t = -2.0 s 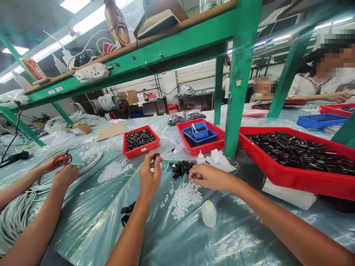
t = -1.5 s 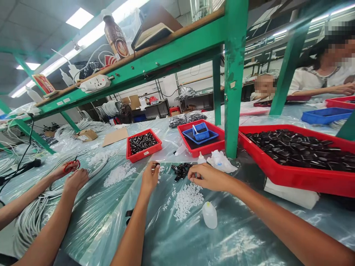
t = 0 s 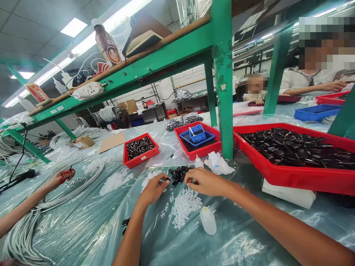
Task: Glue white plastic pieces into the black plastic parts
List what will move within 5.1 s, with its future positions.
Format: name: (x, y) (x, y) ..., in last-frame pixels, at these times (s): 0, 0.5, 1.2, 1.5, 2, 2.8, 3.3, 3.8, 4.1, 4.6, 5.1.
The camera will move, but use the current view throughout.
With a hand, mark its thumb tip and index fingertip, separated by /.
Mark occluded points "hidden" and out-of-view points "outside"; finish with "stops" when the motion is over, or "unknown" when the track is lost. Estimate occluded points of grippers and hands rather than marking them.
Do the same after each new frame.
black plastic part: (164, 180) (165, 179) (170, 174) (171, 175) (176, 173) (173, 174) (172, 176) (165, 174) (168, 175) (177, 178) (176, 178)
tiny white plastic piece: hidden hidden hidden hidden (182, 169) (176, 172) hidden hidden hidden (181, 176) (180, 176)
left hand: (171, 181)/(169, 182) (172, 179)/(170, 181) (175, 173)/(176, 174) (176, 174)/(178, 174) (178, 173)/(179, 172) (180, 175)/(181, 176) (177, 173)/(178, 176) (171, 174)/(170, 176) (173, 174)/(174, 179) (181, 177)/(183, 178) (182, 177)/(184, 179)
right hand: (191, 183)/(187, 187) (190, 183)/(187, 187) (183, 191)/(177, 194) (185, 194)/(180, 196) (182, 169)/(181, 170) (179, 173)/(177, 175) (189, 174)/(183, 174) (206, 183)/(204, 186) (204, 184)/(203, 184) (179, 177)/(184, 176) (180, 176)/(183, 177)

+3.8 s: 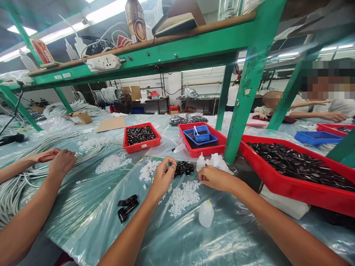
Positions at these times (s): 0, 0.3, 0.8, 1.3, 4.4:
black plastic part: (170, 165) (174, 166) (183, 170) (182, 170) hidden
left hand: (176, 166)/(175, 167) (180, 166)/(179, 171) (188, 170)/(188, 172) (188, 171)/(189, 172) (170, 162)/(170, 171)
right hand: (205, 181)/(203, 184) (203, 182)/(203, 181) (187, 169)/(190, 170) (188, 169)/(189, 171) (273, 218)/(270, 213)

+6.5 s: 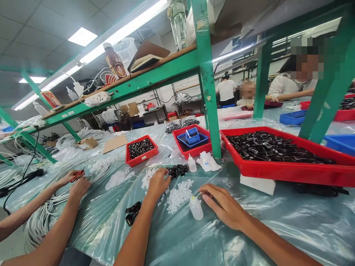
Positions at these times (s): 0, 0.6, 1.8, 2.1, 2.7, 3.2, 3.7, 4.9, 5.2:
black plastic part: (166, 175) hidden (163, 165) (163, 166) (165, 169) (166, 170) stops
clear glue bottle with pointed nozzle: (192, 164) (192, 164) (184, 159) (185, 158) (180, 158) (183, 158) stops
left hand: (168, 176)/(168, 174) (176, 174)/(179, 174) (165, 164)/(167, 161) (165, 164)/(167, 161) (169, 166)/(171, 163) (171, 167)/(173, 164) stops
right hand: (203, 195)/(199, 196) (203, 188)/(202, 193) (178, 162)/(175, 154) (179, 161)/(178, 155) (175, 163)/(169, 147) (176, 163)/(169, 147) (177, 162)/(167, 148) (177, 163)/(164, 147) (176, 164)/(164, 151)

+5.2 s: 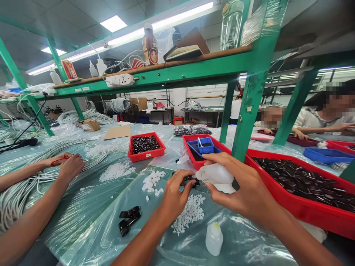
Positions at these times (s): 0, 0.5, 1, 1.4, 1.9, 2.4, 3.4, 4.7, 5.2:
black plastic part: (188, 180) (187, 177) (186, 177) (185, 176) (185, 178) (187, 179) (180, 171) (162, 163) (173, 171)
clear glue bottle with pointed nozzle: (215, 174) (214, 177) (222, 167) (223, 162) (219, 167) (218, 170) (204, 180) hidden hidden
left hand: (193, 179)/(196, 176) (191, 178)/(194, 174) (190, 178)/(194, 175) (188, 176)/(192, 173) (188, 177)/(193, 174) (190, 178)/(195, 175) (183, 172)/(185, 168) (164, 165)/(165, 160) (176, 172)/(179, 166)
right hand: (210, 178)/(202, 157) (212, 180)/(200, 164) (214, 171)/(212, 154) (214, 165)/(216, 156) (213, 173)/(211, 161) (215, 175)/(209, 164) (203, 182)/(205, 174) unknown

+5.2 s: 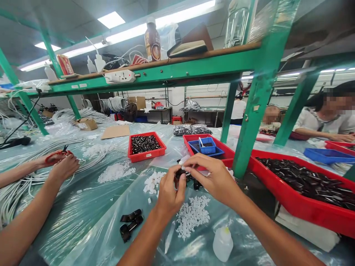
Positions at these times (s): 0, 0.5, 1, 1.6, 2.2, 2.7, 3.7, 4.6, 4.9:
black plastic part: (179, 173) (179, 172) (184, 173) (187, 175) (186, 173) (175, 173) (185, 180) stops
white plastic insert: (184, 168) (183, 167) (185, 169) (191, 172) (189, 169) (180, 170) hidden (193, 176) hidden
left hand: (182, 173)/(185, 168) (183, 170)/(184, 168) (188, 171)/(188, 171) (194, 174)/(192, 178) (193, 171)/(191, 176) (184, 170)/(183, 174) (191, 178)/(188, 184) (194, 178)/(192, 179) (193, 179)/(191, 181)
right hand: (187, 167)/(184, 169) (188, 168)/(181, 168) (189, 170)/(185, 173) (192, 173)/(192, 176) (190, 170)/(191, 175) (194, 172)/(186, 170) (202, 188)/(200, 192) (197, 174)/(194, 171) (197, 176)/(193, 175)

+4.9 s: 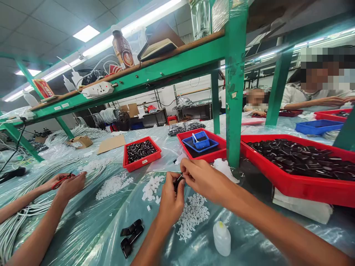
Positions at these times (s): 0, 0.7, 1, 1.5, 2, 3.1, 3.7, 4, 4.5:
black plastic part: (178, 181) (173, 187) (175, 186) hidden hidden hidden hidden hidden hidden
left hand: (184, 178)/(183, 181) (182, 181)/(178, 181) (184, 180)/(177, 186) unknown
right hand: (188, 175)/(183, 174) (188, 187)/(178, 183) (193, 171)/(186, 167) (220, 231)/(208, 211) unknown

